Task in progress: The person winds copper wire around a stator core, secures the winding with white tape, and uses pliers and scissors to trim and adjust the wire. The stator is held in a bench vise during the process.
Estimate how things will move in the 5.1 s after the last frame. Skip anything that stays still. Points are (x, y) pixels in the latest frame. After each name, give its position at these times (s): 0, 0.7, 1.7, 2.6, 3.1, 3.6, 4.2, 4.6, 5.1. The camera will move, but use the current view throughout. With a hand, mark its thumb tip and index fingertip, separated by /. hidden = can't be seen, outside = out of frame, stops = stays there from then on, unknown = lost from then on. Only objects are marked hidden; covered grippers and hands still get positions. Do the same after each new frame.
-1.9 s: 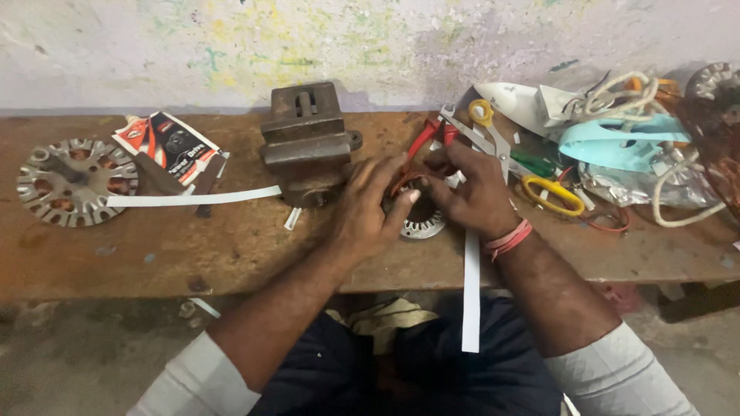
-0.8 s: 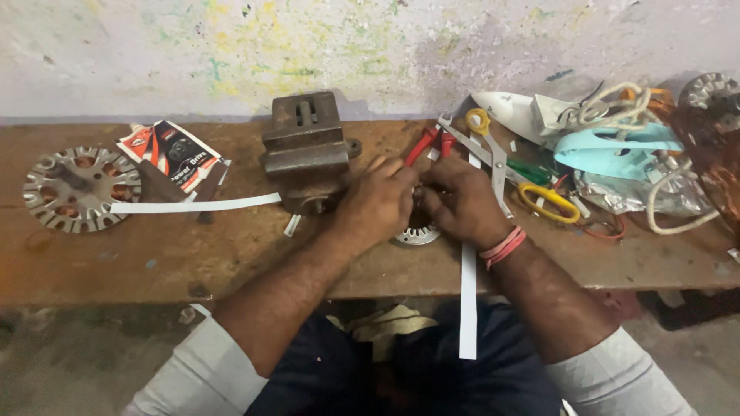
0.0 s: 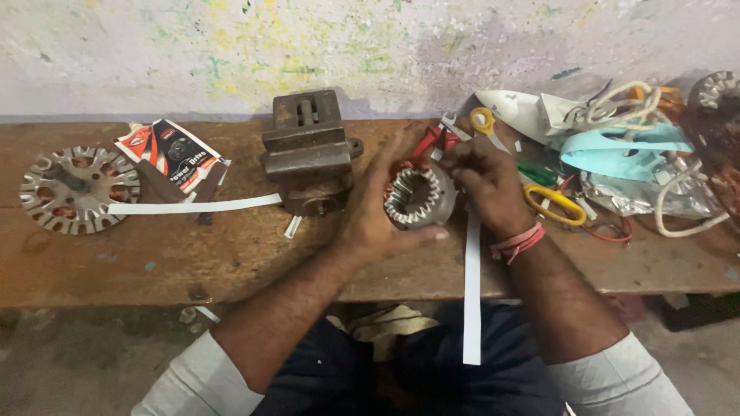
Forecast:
small stator core with copper winding: (419, 195) (426, 206) (414, 208) (414, 214) (409, 211) (411, 208) (414, 210) stops
left hand: (443, 236)/(397, 135) (451, 255)/(411, 151) (411, 206)/(393, 136) (380, 197)/(381, 152) (387, 193)/(394, 153) (402, 193)/(375, 158) (407, 191)/(401, 172) (406, 193)/(395, 172) (405, 193)/(402, 156)
right hand: (459, 173)/(447, 155) (422, 204)/(403, 176) (421, 204)/(426, 164) (391, 182)/(380, 156) (465, 100)/(468, 95) (533, 80)/(522, 99) (425, 201)/(418, 183) stops

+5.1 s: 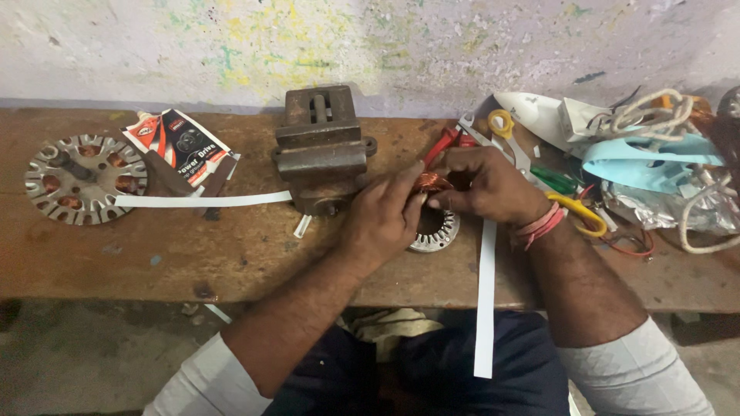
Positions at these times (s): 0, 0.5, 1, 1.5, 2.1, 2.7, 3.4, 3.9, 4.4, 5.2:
left hand: (421, 198)/(420, 160) (415, 199)/(419, 168) (418, 195)/(415, 167) (414, 202)/(412, 178) (408, 207)/(411, 197) (410, 199)/(433, 169) (407, 200)/(432, 177) (408, 197)/(429, 171) (412, 196)/(432, 172) (415, 203)/(395, 180)
right hand: (436, 204)/(430, 188) (431, 202)/(421, 186) (433, 201)/(430, 176) (431, 202)/(425, 178) (434, 200)/(431, 189) (440, 201)/(462, 200) (434, 205)/(448, 196) (434, 201)/(460, 201) (448, 209)/(456, 198) (430, 194)/(422, 173)

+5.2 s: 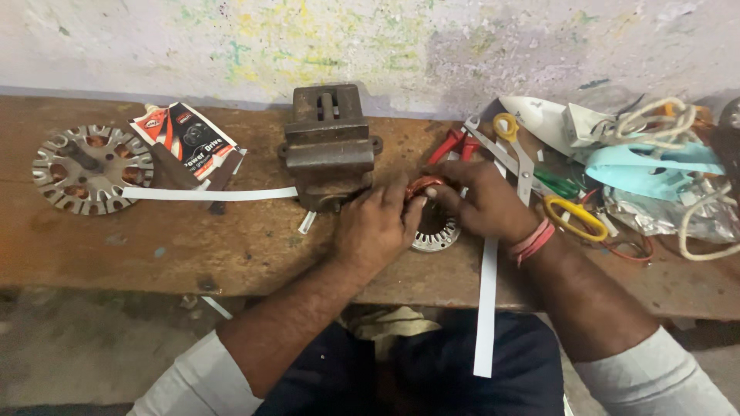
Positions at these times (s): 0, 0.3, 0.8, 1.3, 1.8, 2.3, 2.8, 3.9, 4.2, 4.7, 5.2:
left hand: (419, 202)/(400, 179) (415, 201)/(406, 180) (413, 203)/(412, 190) (418, 194)/(416, 178) (421, 196)/(417, 174) (414, 195)/(421, 178) (420, 197)/(435, 172) (421, 194)/(430, 174) (417, 193)/(428, 184) (407, 185)/(411, 166) (416, 201)/(422, 188)
right hand: (434, 193)/(427, 173) (434, 195)/(432, 173) (436, 199)/(431, 184) (438, 196)/(437, 162) (440, 199)/(431, 177) (445, 198)/(434, 180) (446, 199)/(439, 177) (444, 185)/(437, 189) (437, 185)/(437, 191) (455, 186)/(464, 201) (452, 203)/(456, 204)

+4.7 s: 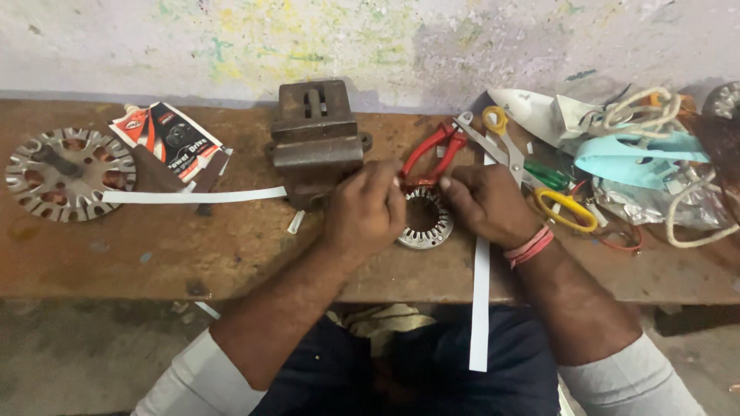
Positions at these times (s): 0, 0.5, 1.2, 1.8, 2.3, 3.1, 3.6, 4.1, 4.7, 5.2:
small stator core with copper winding: (423, 216) (425, 218) (421, 199) (484, 152) (475, 154) (472, 162) (480, 168) (477, 171) (487, 166) (485, 166)
left hand: (395, 180)/(398, 160) (405, 195)/(411, 182) (445, 238)/(408, 133) (457, 131)/(442, 83) (454, 144)/(459, 107) (448, 137)/(458, 108) (457, 142)/(481, 116) (450, 167)/(478, 138) (458, 146)/(483, 104) (457, 158)/(481, 122)
right hand: (444, 180)/(454, 194) (441, 196)/(445, 197) (482, 157)/(456, 160) (547, 128)/(469, 112) (536, 126)/(465, 119) (522, 135)/(455, 131) (540, 131)/(461, 137) (521, 129)/(453, 138) (551, 128)/(473, 119) (541, 126)/(470, 123)

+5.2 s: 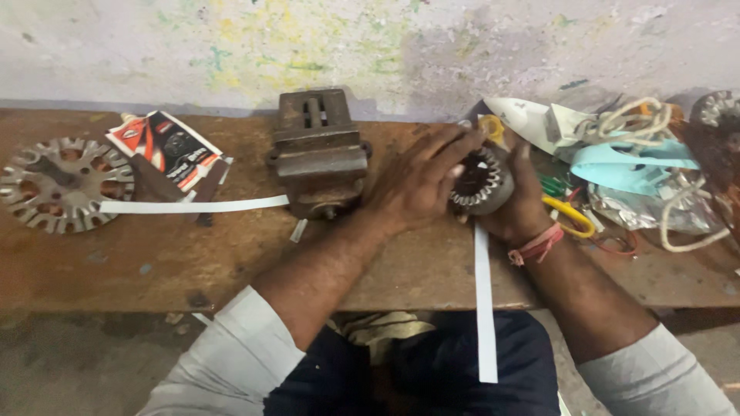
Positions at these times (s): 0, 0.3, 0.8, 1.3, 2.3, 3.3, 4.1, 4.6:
small stator core with copper winding: (479, 179) (487, 168) (478, 181) (480, 171) (471, 191) (466, 191) (444, 177) (435, 199)
left hand: (452, 172)/(474, 136) (454, 147)/(447, 121) (444, 159)/(450, 131) (451, 147)/(441, 143) (457, 169)/(447, 151) (433, 162)/(458, 148) (450, 185)/(432, 130) (424, 185)/(416, 165)
right hand: (533, 140)/(464, 137) (560, 136)/(472, 132) (535, 153)/(470, 146) (549, 149)/(473, 127) (528, 153)/(444, 149) (509, 158)/(443, 155) (432, 186)/(465, 124) (451, 200)/(447, 163)

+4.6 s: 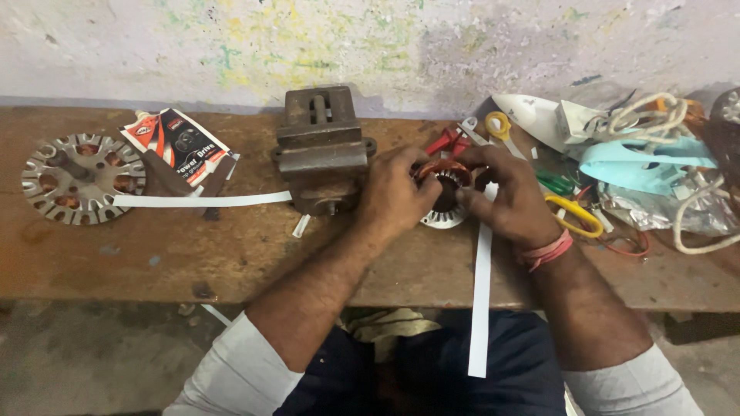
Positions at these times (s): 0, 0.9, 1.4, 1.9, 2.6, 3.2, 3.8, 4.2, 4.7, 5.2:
small stator core with copper winding: (444, 194) (443, 196) (444, 196) (464, 169) (442, 175) (441, 182) (435, 178) (439, 179) stops
left hand: (433, 180)/(426, 161) (432, 188)/(433, 157) (432, 184)/(429, 156) (462, 178)/(431, 118) (431, 153)/(420, 121) (443, 169)/(436, 134) (432, 156)/(433, 138) (441, 153)/(434, 135) (438, 146)/(422, 136) (436, 147)/(418, 143)
right hand: (460, 196)/(457, 159) (453, 178)/(466, 164) (462, 180)/(472, 147) (472, 159)/(481, 134) (469, 192)/(458, 147) (472, 183)/(462, 162) (468, 172)/(471, 150) (465, 174)/(464, 158) (460, 173)/(468, 166) (466, 177)/(466, 171)

